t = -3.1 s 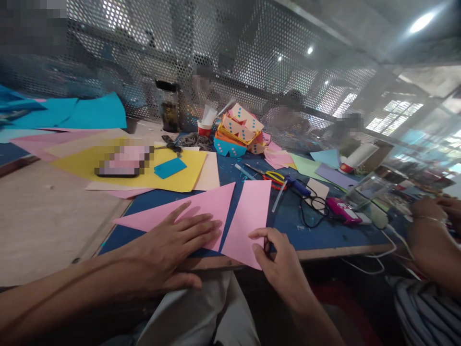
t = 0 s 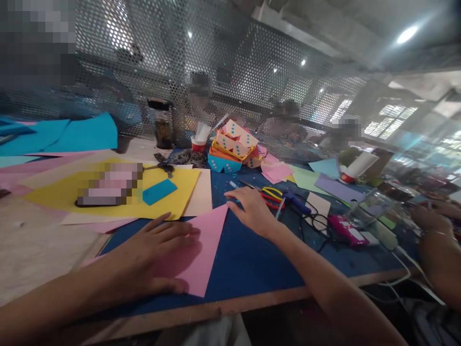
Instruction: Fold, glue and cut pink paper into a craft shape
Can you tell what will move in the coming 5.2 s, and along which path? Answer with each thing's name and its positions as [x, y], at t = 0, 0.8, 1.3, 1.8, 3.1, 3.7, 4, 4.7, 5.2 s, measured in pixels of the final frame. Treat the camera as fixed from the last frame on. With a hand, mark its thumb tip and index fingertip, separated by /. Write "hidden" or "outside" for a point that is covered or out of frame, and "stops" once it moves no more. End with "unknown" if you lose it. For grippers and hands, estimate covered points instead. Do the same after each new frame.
pink paper triangle: [189, 252] [196, 229] [210, 224] [195, 192] [199, 197] [210, 205] [186, 207] [207, 247] [212, 250]
left hand: [188, 287]/[201, 243] [179, 229]/[190, 210] [202, 209]/[200, 193] [186, 186]/[182, 183] [192, 195]/[188, 197] [186, 193]/[180, 204] [187, 200]/[178, 210] [155, 282]/[158, 273] [187, 280]/[194, 280]
right hand: [227, 203]/[224, 198] [234, 190]/[232, 189] [243, 180]/[244, 178] [237, 187]/[228, 187] [236, 185]/[229, 187] [233, 199]/[233, 192] [216, 238]/[221, 220] [233, 265]/[230, 267] [230, 273]/[229, 276]

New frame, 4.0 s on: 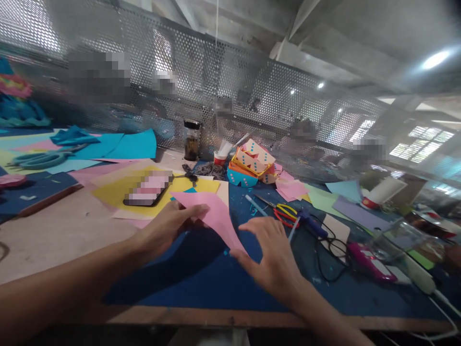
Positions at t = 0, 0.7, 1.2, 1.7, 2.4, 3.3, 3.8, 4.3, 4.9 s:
pink paper triangle: [215, 213] [226, 253] stops
left hand: [213, 208]/[204, 216] [183, 277]/[187, 269] [207, 282]/[212, 284] [205, 281]/[209, 282] [213, 278]/[207, 280] [221, 276]/[214, 278] [218, 274]/[212, 281] stops
right hand: [235, 246]/[240, 230] [247, 276]/[245, 278] [245, 284]/[243, 286] [245, 284]/[246, 290] [244, 281]/[248, 285] [245, 280]/[247, 284] [234, 282]/[240, 285] [233, 280]/[235, 284] [238, 280]/[241, 284]

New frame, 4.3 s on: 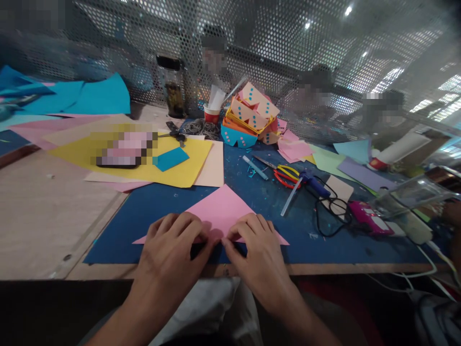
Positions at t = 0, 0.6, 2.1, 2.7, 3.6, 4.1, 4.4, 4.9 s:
left hand: [212, 233]/[204, 239] [212, 234]/[203, 240] [216, 235]/[203, 240] [216, 235]/[203, 240] [217, 235]/[203, 241] [217, 237]/[203, 241] [218, 237]/[205, 238] [205, 241]/[195, 238]
right hand: [226, 237]/[229, 242] [232, 238]/[235, 241] [249, 236]/[257, 240] [257, 235]/[262, 240] [268, 234]/[273, 239] [272, 233]/[277, 239] stops

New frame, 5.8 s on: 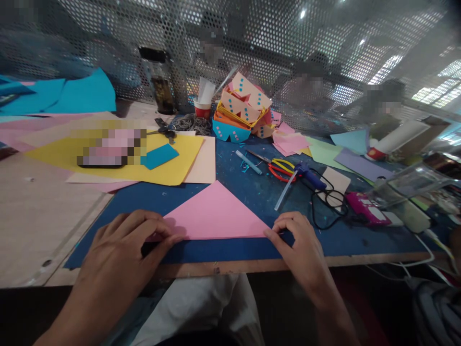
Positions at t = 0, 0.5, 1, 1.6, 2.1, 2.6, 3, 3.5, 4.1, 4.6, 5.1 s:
left hand: [179, 235]/[172, 234] [171, 233]/[165, 234] [161, 236]/[154, 233] [165, 245]/[179, 234] [207, 231]/[203, 232] [206, 230]/[203, 233] [206, 229]/[202, 230] [205, 229]/[201, 232] [207, 227]/[199, 236] stops
right hand: [268, 228]/[274, 235] [268, 228]/[274, 235] [268, 228]/[274, 235] [269, 228]/[274, 235] [268, 227]/[274, 235] [224, 233]/[230, 234] [221, 232]/[223, 235] [226, 232]/[224, 234] [246, 233]/[242, 235] [252, 233]/[248, 234] [265, 234]/[260, 235]

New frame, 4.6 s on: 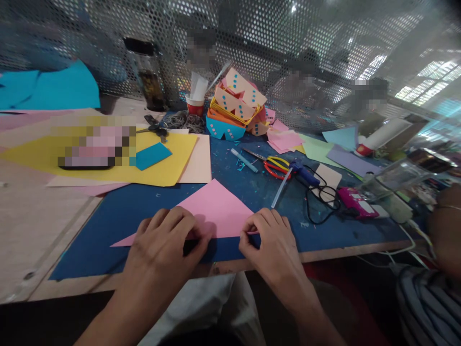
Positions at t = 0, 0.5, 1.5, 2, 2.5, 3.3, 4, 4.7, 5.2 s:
left hand: [205, 228]/[196, 237] [202, 229]/[195, 237] [202, 231]/[194, 238] [203, 230]/[195, 237] [204, 229]/[198, 235] [202, 231]/[196, 236] [196, 233]/[193, 236] [188, 234]/[191, 235] [181, 236]/[183, 238]
right hand: [250, 231]/[246, 233] [263, 231]/[258, 233] [277, 231]/[274, 231] [285, 230]/[283, 232] [232, 231]/[232, 233] stops

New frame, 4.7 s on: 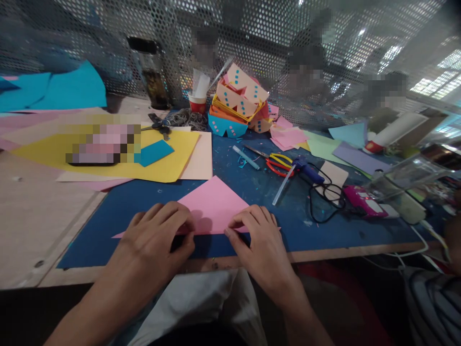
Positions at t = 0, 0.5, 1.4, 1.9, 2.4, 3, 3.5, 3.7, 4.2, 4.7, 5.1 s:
left hand: [188, 229]/[191, 231] [181, 231]/[183, 233] [167, 231]/[169, 233] [164, 231]/[164, 232] [155, 233]/[153, 233] [157, 231]/[155, 234] [153, 234]/[150, 235] [150, 233]/[148, 234] [147, 233]/[143, 234] [137, 234]/[134, 234] [128, 234]/[125, 236]

